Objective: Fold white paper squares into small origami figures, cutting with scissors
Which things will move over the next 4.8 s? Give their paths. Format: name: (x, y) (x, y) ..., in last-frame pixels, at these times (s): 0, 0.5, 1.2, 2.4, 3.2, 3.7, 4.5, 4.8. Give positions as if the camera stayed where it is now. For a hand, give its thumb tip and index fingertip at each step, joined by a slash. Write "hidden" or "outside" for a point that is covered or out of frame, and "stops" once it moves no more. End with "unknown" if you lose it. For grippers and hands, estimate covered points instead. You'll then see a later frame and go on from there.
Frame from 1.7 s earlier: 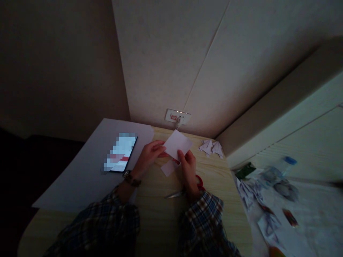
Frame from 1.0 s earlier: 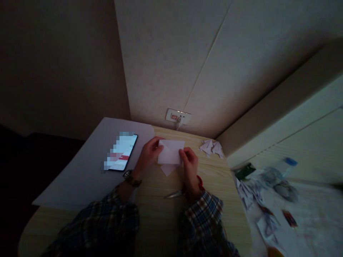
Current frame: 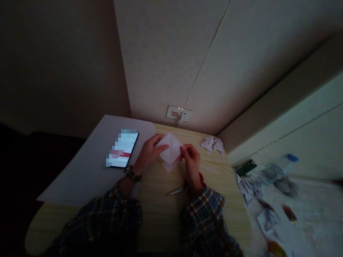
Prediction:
folded white paper square: (169, 148) (165, 148) (165, 150) (170, 149) (174, 150) (169, 152) (168, 156) (173, 151)
left hand: (170, 147)/(168, 141) (166, 142)/(164, 136) (163, 136)/(163, 142) (166, 140)/(165, 145) (167, 141)/(166, 139) (166, 143)/(163, 146) (167, 142)/(168, 140) (173, 149)/(168, 131)
right hand: (181, 148)/(180, 151) (173, 151)/(174, 154) (172, 151)/(175, 156) (179, 147)/(179, 153) (183, 146)/(183, 152) (175, 150)/(175, 150) (180, 148)/(180, 153) (185, 146)/(185, 152)

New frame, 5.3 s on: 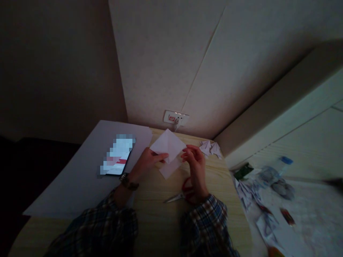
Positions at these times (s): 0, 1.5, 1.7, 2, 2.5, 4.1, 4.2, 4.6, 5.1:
folded white paper square: (168, 146) (113, 66) (110, 66) (129, 81) (143, 91) (143, 96) (143, 95) (142, 95) (150, 95)
red-handled scissors: (183, 194) (184, 129) (188, 107) (170, 119) (168, 123) (171, 122) (171, 122) (171, 125) (194, 111)
left hand: (170, 156)/(167, 157) (151, 95)/(137, 95) (145, 93)/(136, 95) (155, 102)/(146, 102) (166, 110)/(162, 116) (167, 112)/(160, 114) (167, 111)/(161, 115) (167, 111)/(159, 118) (164, 112)/(162, 111)
right hand: (188, 151)/(186, 149) (175, 145)/(177, 135) (188, 124)/(177, 127) (175, 128)/(161, 141) (169, 131)/(156, 142) (165, 129)/(160, 145) (166, 131)/(162, 145) (166, 133)/(164, 147) (180, 121)/(183, 133)

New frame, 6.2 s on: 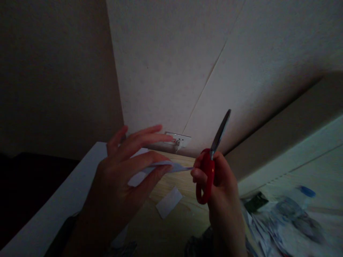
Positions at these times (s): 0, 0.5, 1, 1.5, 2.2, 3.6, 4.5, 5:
folded white paper square: (165, 168) (163, 183) (166, 189) (160, 176) (155, 169) (162, 182) (164, 190) (166, 191)
red-handled scissors: (211, 157) (218, 165) (212, 168) (213, 175) (218, 184) (201, 186) (200, 189) (201, 191)
left hand: (165, 161)/(171, 167) (167, 162)/(168, 168) (167, 166)/(176, 175) (163, 174)/(171, 177) (149, 166)/(162, 171) (154, 179)/(168, 177) (162, 184)/(172, 179) (161, 188)/(172, 183)
right hand: (190, 167)/(199, 164) (190, 173)/(202, 165) (187, 177)/(198, 170) (196, 178)/(208, 172) (195, 193)/(214, 172) (192, 195)/(203, 185) (193, 198)/(203, 190) (193, 198)/(204, 192)

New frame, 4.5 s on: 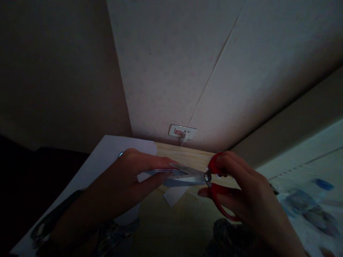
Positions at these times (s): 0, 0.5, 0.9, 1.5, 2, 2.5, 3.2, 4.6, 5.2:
folded white paper square: (171, 177) (173, 179) (173, 181) (175, 185) (163, 182) (156, 190) (170, 180) (181, 171) (174, 179)
red-handled scissors: (208, 177) (209, 179) (209, 182) (211, 182) (207, 169) (193, 171) hidden hidden hidden
left hand: (169, 172)/(179, 167) (168, 176)/(179, 171) (172, 175)/(185, 176) (175, 180)/(187, 178) (164, 169)/(170, 163) (163, 162)/(161, 167) (169, 168)/(170, 147) (168, 156)/(168, 155) (170, 168)/(175, 165)
right hand: (201, 186)/(212, 178) (201, 186)/(213, 180) (202, 188)/(211, 182) (205, 185)/(217, 190) (205, 173)/(208, 175) (192, 165)/(191, 168) (195, 166)/(200, 179) (200, 161)/(209, 177) (183, 174)/(191, 189)

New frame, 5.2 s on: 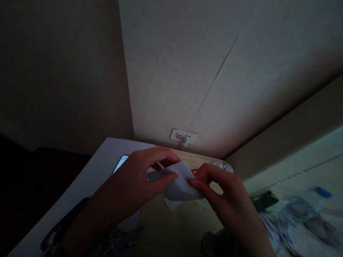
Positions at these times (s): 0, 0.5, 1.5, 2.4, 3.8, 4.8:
folded white paper square: (180, 182) (183, 192) (183, 180) (186, 161) (177, 172) (173, 182)
left hand: (176, 171)/(181, 168) (181, 173)/(185, 158) (182, 163)/(177, 164) (163, 146)/(169, 159) (171, 153)/(175, 145) (177, 168)/(178, 161)
right hand: (188, 177)/(195, 192) (197, 171)/(198, 183) (204, 167)/(209, 175) (210, 171)/(207, 177) (198, 172)/(199, 187) (191, 176)/(196, 199)

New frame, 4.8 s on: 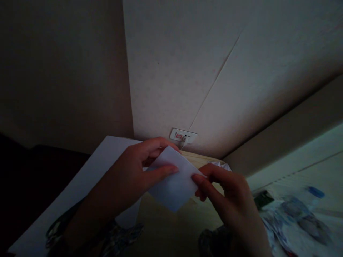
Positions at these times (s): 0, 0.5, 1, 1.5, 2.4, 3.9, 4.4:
folded white paper square: (174, 178) (168, 179) (177, 179) (182, 185) (179, 174) (173, 175) (174, 173)
left hand: (178, 165)/(179, 159) (175, 163)/(173, 162) (176, 162)/(174, 161) (171, 161)/(172, 166) (170, 153)/(163, 164) (174, 149)/(174, 139) (177, 155)/(175, 139)
right hand: (191, 174)/(196, 195) (195, 172)/(194, 191) (202, 168)/(203, 186) (207, 166)/(203, 172) (203, 167)/(202, 170) (195, 187)/(176, 191) (182, 193)/(170, 196)

